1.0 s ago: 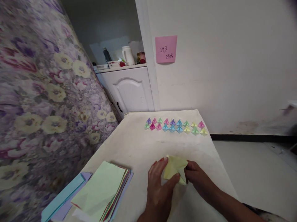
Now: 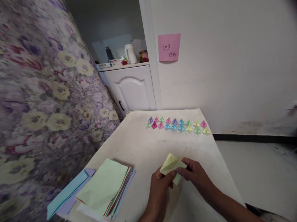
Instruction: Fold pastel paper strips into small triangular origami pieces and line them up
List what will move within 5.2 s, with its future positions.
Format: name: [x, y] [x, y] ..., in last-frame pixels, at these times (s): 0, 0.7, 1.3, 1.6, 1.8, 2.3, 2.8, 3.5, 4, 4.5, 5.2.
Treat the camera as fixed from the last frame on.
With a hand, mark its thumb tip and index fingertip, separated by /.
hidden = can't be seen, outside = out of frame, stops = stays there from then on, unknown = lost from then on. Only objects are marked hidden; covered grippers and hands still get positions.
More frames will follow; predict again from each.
left hand: [175, 171]/[177, 169] [178, 173]/[178, 172] [179, 174]/[180, 173] [177, 173]/[177, 177] [176, 173]/[178, 179] [175, 174]/[179, 181] [170, 167]/[177, 177] [170, 165]/[176, 176] [177, 170]/[180, 176] [171, 167]/[171, 175] [175, 171]/[175, 173]
right hand: [178, 169]/[183, 173] [179, 168]/[179, 164] [179, 170]/[177, 169] [181, 172]/[175, 172] [180, 171]/[175, 170] [181, 174]/[176, 174] [185, 175]/[175, 174] [187, 160]/[185, 160] [179, 170]/[180, 171] [180, 169]/[180, 170] [181, 169]/[182, 164]

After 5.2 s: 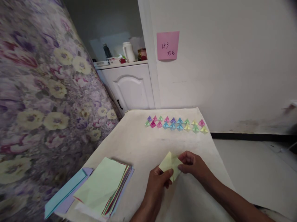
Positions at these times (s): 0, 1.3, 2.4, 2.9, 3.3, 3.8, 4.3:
pale yellow folded paper: [171, 166] [171, 165] [172, 170] [172, 172] [173, 176] [173, 174] [171, 171]
left hand: [173, 169]/[174, 171] [174, 170]/[174, 169] [173, 170]/[171, 163] [174, 170]/[173, 170] [173, 170]/[173, 172] [168, 166]/[167, 170] [175, 169]/[173, 174]
right hand: [179, 167]/[180, 162] [177, 170]/[173, 165] [176, 169]/[177, 171] [176, 171]/[177, 173] [177, 171]/[177, 174] [178, 171]/[179, 173] [179, 170]/[177, 170]

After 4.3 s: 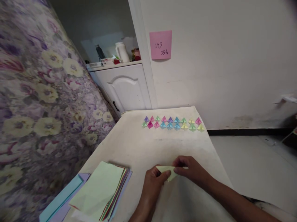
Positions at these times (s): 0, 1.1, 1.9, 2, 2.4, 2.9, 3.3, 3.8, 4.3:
pale yellow folded paper: [168, 171] [168, 168] [167, 171] [167, 171] [169, 174] [170, 172] [172, 170] [172, 165] [172, 167]
left hand: [171, 170]/[170, 175] [169, 169]/[169, 169] [167, 168]/[167, 172] [166, 167]/[166, 171] [169, 170]/[169, 173] [175, 174]/[175, 176] [176, 176]/[173, 181] [175, 172]/[173, 176] [175, 174]/[174, 177]
right hand: [176, 170]/[174, 171] [175, 169]/[176, 169] [174, 167]/[178, 169] [175, 167]/[179, 169] [172, 170]/[178, 174] [173, 169]/[178, 173] [174, 167]/[179, 171] stops

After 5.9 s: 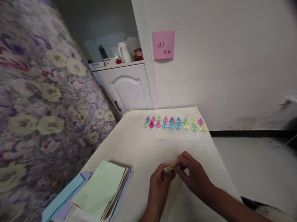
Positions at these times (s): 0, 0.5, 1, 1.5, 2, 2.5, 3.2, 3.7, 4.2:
pale yellow folded paper: [169, 168] [169, 169] [168, 171] [170, 172] [169, 173] [171, 170] [173, 171] stops
left hand: [174, 172]/[176, 169] [173, 170]/[174, 164] [173, 172]/[175, 165] [173, 176]/[178, 168] [172, 179]/[176, 166] [175, 182]/[177, 161] [171, 180]/[175, 181] [172, 176]/[173, 177] [168, 178]/[179, 176]
right hand: [180, 170]/[177, 169] [176, 172]/[170, 171] [176, 173]/[170, 174] [175, 176]/[168, 177] [175, 176]/[166, 176] [176, 177]/[172, 179] [179, 180]/[176, 183] [178, 180]/[177, 178] [184, 174]/[178, 176]

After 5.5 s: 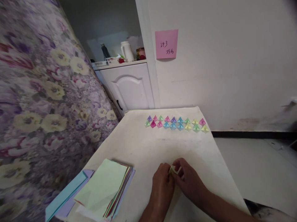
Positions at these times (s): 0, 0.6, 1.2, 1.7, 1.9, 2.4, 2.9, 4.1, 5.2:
pale yellow folded paper: [173, 170] [171, 171] [173, 171] [175, 177] [176, 175] [176, 173] [172, 172] [180, 181] [178, 172]
left hand: [169, 175]/[173, 177] [166, 171]/[171, 172] [172, 171]/[176, 173] [170, 176]/[177, 173] [169, 178]/[177, 170] [173, 181]/[177, 168] [175, 173]/[175, 172] [177, 170]/[177, 183] [181, 179]/[183, 185]
right hand: [176, 175]/[175, 168] [177, 178]/[174, 167] [177, 174]/[174, 174] [181, 174]/[178, 173] [183, 172]/[178, 170] [186, 169]/[179, 170] [182, 173]/[178, 171] [176, 170]/[180, 172] [177, 166]/[182, 172]

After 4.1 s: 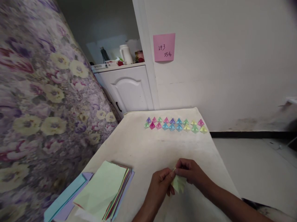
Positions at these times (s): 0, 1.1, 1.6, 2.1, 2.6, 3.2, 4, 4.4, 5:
pale yellow folded paper: [179, 182] [176, 173] [178, 172] [178, 173] [173, 172] [177, 171] [172, 171] stops
left hand: [176, 171]/[176, 183] [180, 180]/[182, 185] [181, 179]/[181, 186] [180, 180]/[181, 186] [179, 180]/[179, 179] [182, 182]/[181, 179] [176, 175]/[175, 177] stops
right hand: [175, 170]/[179, 173] [176, 167]/[181, 172] [178, 163]/[185, 168] [177, 164]/[182, 170] [175, 168]/[183, 173] [176, 165]/[185, 169] [178, 168]/[177, 164] [177, 170]/[178, 168] [176, 172]/[177, 172]

